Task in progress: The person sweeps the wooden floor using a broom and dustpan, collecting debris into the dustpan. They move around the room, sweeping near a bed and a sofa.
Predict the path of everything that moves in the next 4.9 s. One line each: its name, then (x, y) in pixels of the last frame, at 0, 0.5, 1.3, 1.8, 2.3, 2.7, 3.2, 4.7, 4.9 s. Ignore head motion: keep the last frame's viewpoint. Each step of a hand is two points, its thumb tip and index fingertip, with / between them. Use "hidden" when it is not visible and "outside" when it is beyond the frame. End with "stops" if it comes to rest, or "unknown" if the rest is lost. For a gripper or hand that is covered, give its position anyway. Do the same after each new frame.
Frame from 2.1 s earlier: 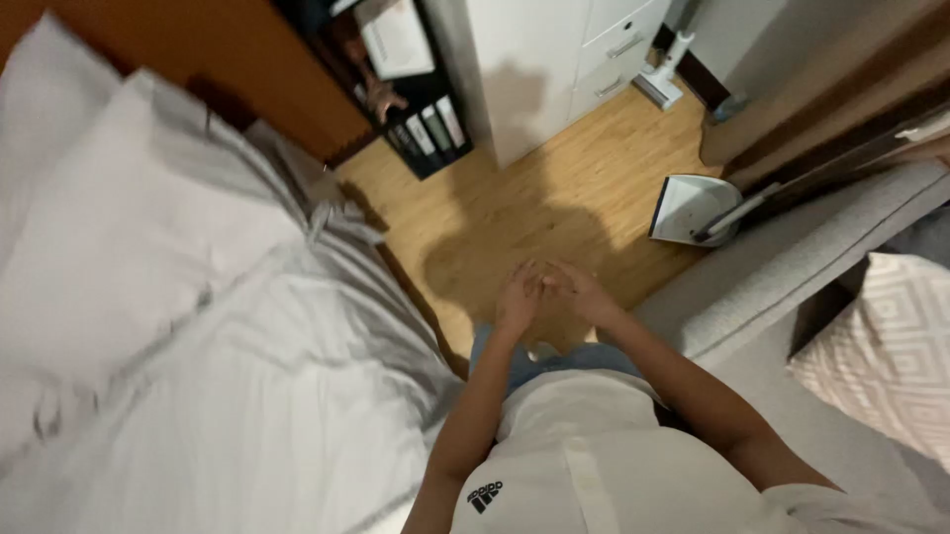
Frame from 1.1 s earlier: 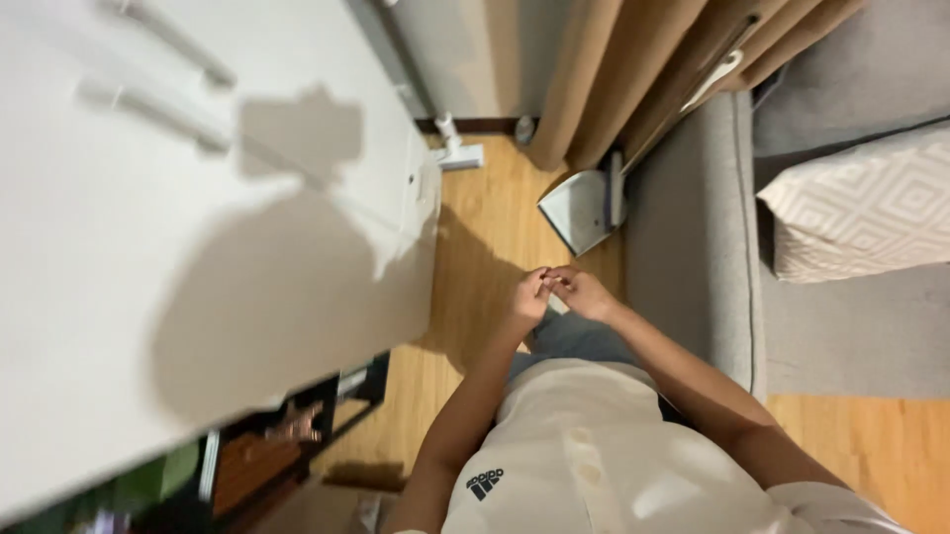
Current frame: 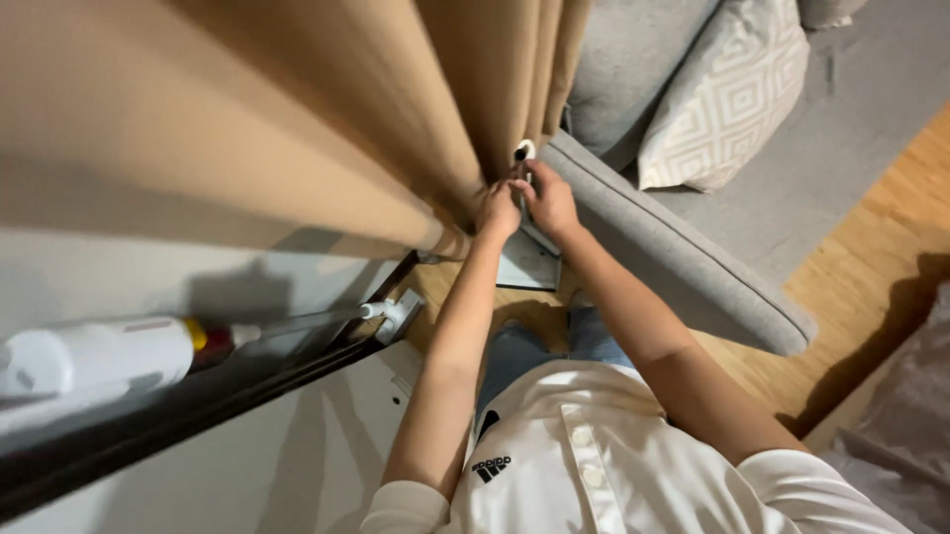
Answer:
white long-handled dustpan: (527, 264) (528, 269) (535, 292) (533, 279) (535, 283) (526, 298) (512, 330) (511, 341) (511, 344)
broom with blue bristles: (521, 172) (542, 186) (517, 257) (540, 285) (551, 318) (576, 330) (557, 323) (513, 278) (536, 266)
left hand: (510, 197)/(513, 181) (533, 190)/(540, 166) (506, 234)/(500, 239) (489, 243)/(483, 249) (493, 306)/(483, 307) (522, 337)/(506, 343) (479, 416)/(486, 431) (514, 437)/(513, 439) (514, 448)/(510, 447)
right hand: (515, 179)/(523, 161) (535, 192)/(542, 185) (505, 265)/(505, 257) (524, 292)/(524, 284) (550, 321)/(554, 311) (576, 325)/(575, 329) (617, 380)/(608, 364) (584, 303)/(583, 298) (587, 296)/(593, 290)

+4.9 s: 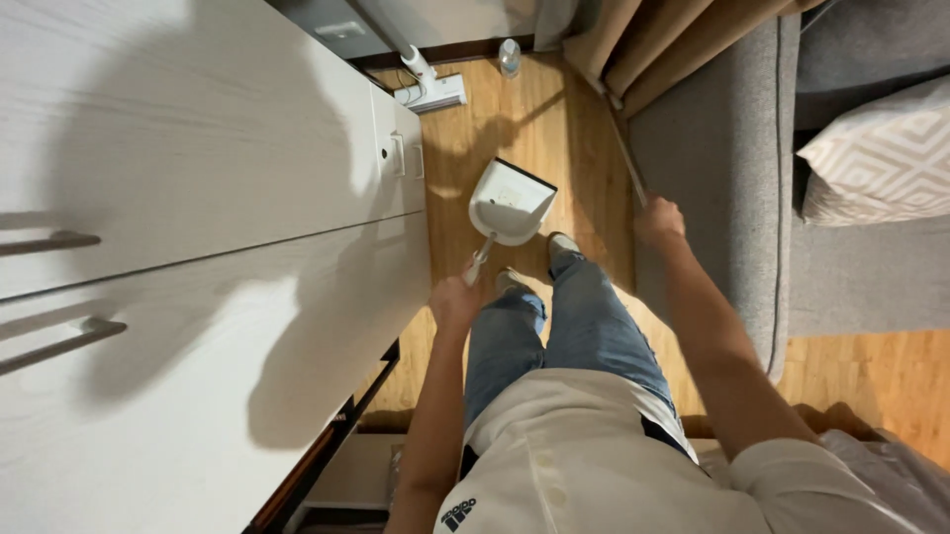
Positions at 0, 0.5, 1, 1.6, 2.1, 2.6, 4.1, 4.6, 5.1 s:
white long-handled dustpan: (511, 203) (496, 211) (468, 220) (461, 223) (451, 213) (447, 209) (439, 197) (436, 205) (430, 213)
broom with blue bristles: (623, 145) (574, 143) (529, 161) (518, 169) (501, 155) (492, 177) (455, 143) (455, 133) (456, 131)
left hand: (479, 272)/(472, 270) (467, 280)/(460, 268) (460, 283)/(447, 295) (453, 285)/(443, 303) (440, 277)/(432, 277) (445, 279)/(437, 289) (443, 264)/(435, 275) (444, 266)/(440, 280) (430, 277)/(424, 281)
right hand: (639, 211)/(646, 211) (616, 220)/(616, 216) (580, 237)/(583, 226) (562, 245)/(562, 221) (550, 213)/(556, 206) (553, 218)/(560, 206) (511, 196)/(514, 194) (516, 195)/(519, 192) (520, 182)/(525, 179)

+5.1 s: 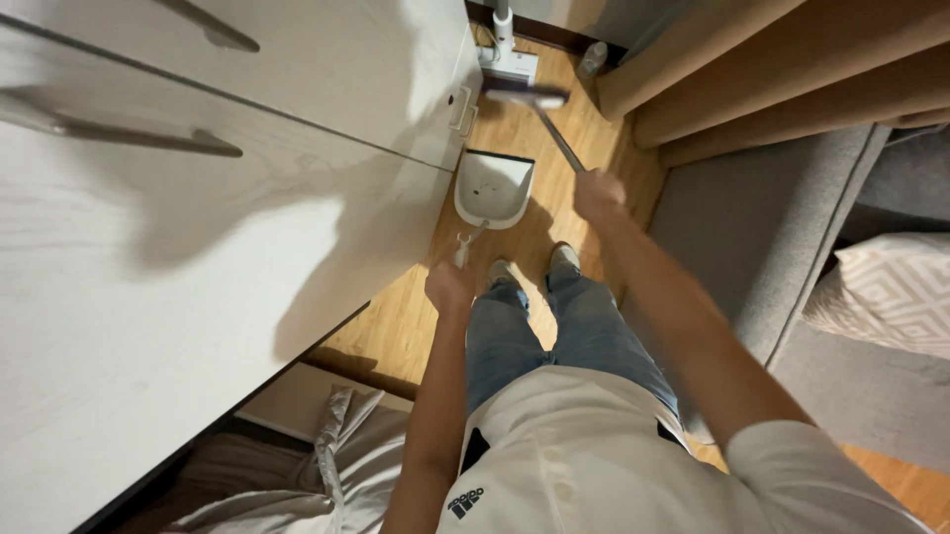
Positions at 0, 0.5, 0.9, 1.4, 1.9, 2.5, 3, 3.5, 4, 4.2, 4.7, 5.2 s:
white long-handled dustpan: (493, 190) (488, 195) (489, 211) (483, 228) (463, 248) (448, 274) (446, 279) (447, 287) (447, 305) (446, 312) (447, 313) (447, 325)
broom with blue bristles: (545, 122) (541, 159) (536, 187) (515, 201) (513, 191) (501, 219) (502, 191) (492, 208) (489, 219) (483, 232) (495, 204) (493, 231)
left hand: (470, 251)/(459, 252) (468, 256)/(460, 250) (475, 267)/(467, 258) (471, 287)/(461, 274) (464, 313)/(456, 317) (457, 333)/(452, 347) (460, 346)/(451, 331) (470, 353)/(459, 340) (474, 362)/(463, 351) (472, 364)/(462, 354) (477, 367)/(466, 357) (468, 388)/(455, 377)
right hand: (584, 194)/(588, 193) (598, 190)/(611, 170) (588, 203)/(609, 162) (590, 237)/(593, 241) (567, 244)/(568, 245) (565, 263)/(567, 254) (580, 227)/(586, 230) (572, 228)/(580, 224) (574, 233)/(580, 221) (562, 271)/(568, 263) (573, 229)/(573, 220) (581, 237)/(587, 232)

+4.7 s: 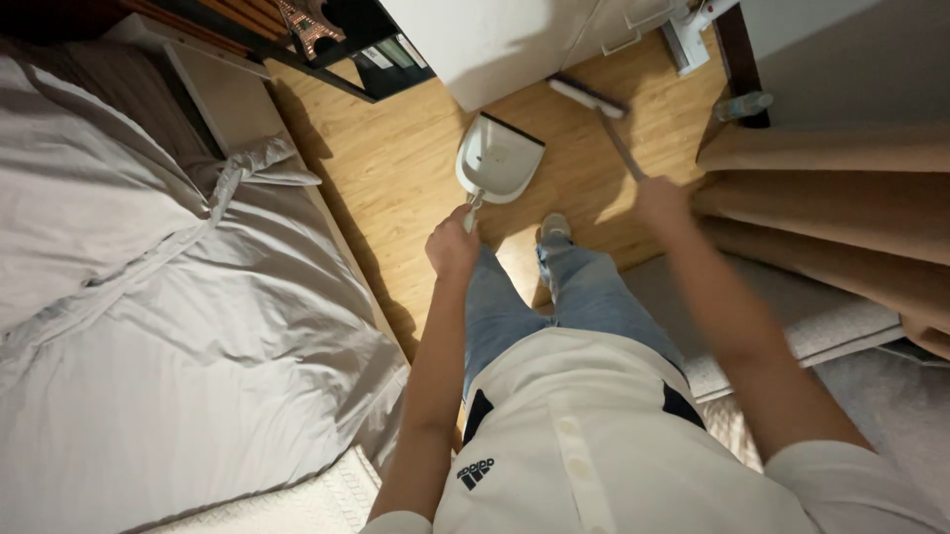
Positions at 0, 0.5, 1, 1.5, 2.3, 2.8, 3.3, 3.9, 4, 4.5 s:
white long-handled dustpan: (497, 159) (484, 169) (464, 176) (471, 189) (518, 200) (525, 197) (526, 197) (531, 202) (529, 202) (508, 216)
broom with blue bristles: (604, 122) (588, 138) (532, 176) (522, 212) (597, 232) (588, 217) (587, 218) (656, 257) (612, 254) (633, 257)
left hand: (475, 224)/(472, 209) (449, 234)/(446, 216) (415, 231)/(418, 214) (417, 240)/(421, 223) (438, 247)/(444, 233) (458, 244)/(464, 229) (464, 244)/(470, 229) (458, 249)/(463, 232) (458, 249)/(463, 233) (434, 262)/(441, 247)
right hand: (638, 202)/(641, 197) (647, 210)/(652, 212) (589, 248)/(603, 243) (576, 299)/(576, 299) (609, 299)/(607, 303) (601, 295)/(599, 298) (592, 300)/(594, 303) (632, 311)/(635, 315) (611, 307)/(613, 308) (604, 321)/(601, 327)

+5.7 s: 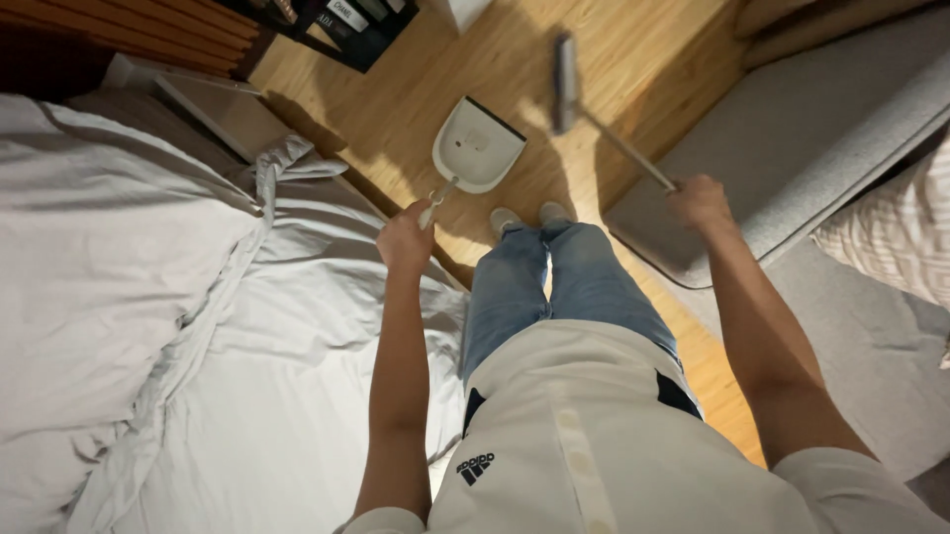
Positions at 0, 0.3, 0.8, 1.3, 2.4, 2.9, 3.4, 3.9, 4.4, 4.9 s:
white long-handled dustpan: (477, 147) (471, 167) (466, 168) (439, 170) (384, 191) (356, 197) (346, 194) (324, 190) (292, 177) (292, 182)
broom with blue bristles: (588, 117) (603, 135) (556, 107) (516, 112) (425, 139) (404, 148) (390, 140) (249, 71) (251, 87) (308, 144)
left hand: (432, 220)/(431, 205) (421, 236)/(421, 220) (430, 226)/(426, 213) (411, 240)/(407, 233) (390, 271)/(382, 261) (377, 269)/(367, 261) (378, 271)/(367, 262) (380, 268)/(368, 267) (357, 249)/(343, 247) (347, 239)/(336, 239)
right hand: (670, 196)/(674, 195) (607, 207)/(609, 193) (617, 187)/(623, 184) (600, 166)/(598, 156) (520, 139)/(522, 132) (481, 135)/(485, 133) (458, 124)/(467, 119) (342, 99)/(343, 101) (319, 72)/(323, 75) (383, 117)/(387, 114)

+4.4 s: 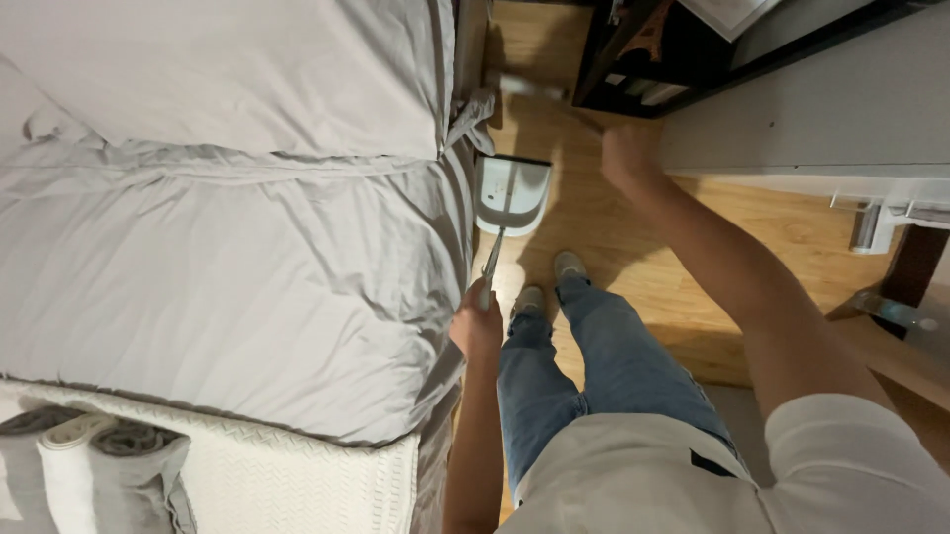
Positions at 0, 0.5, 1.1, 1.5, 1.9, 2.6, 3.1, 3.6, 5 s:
white long-handled dustpan: (511, 196) (513, 206) (516, 237) (515, 262) (506, 280) (496, 338) (510, 351) (506, 375) (486, 448)
broom with blue bristles: (558, 101) (539, 178) (554, 209) (554, 166) (549, 230) (548, 266) (545, 306) (539, 328) (518, 385)
left hand: (493, 297)/(484, 281) (501, 290)/(490, 276) (503, 310)/(493, 297) (504, 340)/(493, 327) (496, 359)/(487, 345) (486, 409)/(480, 388) (496, 418)/(487, 403) (496, 447)/(486, 432) (475, 512)/(466, 494)
right hand: (613, 158)/(612, 161) (612, 236)/(615, 235) (633, 233)/(639, 241) (617, 231)/(618, 245) (646, 254)/(653, 255) (626, 298)/(627, 299) (626, 328)/(628, 328) (598, 367)/(599, 367) (593, 404)/(588, 394)

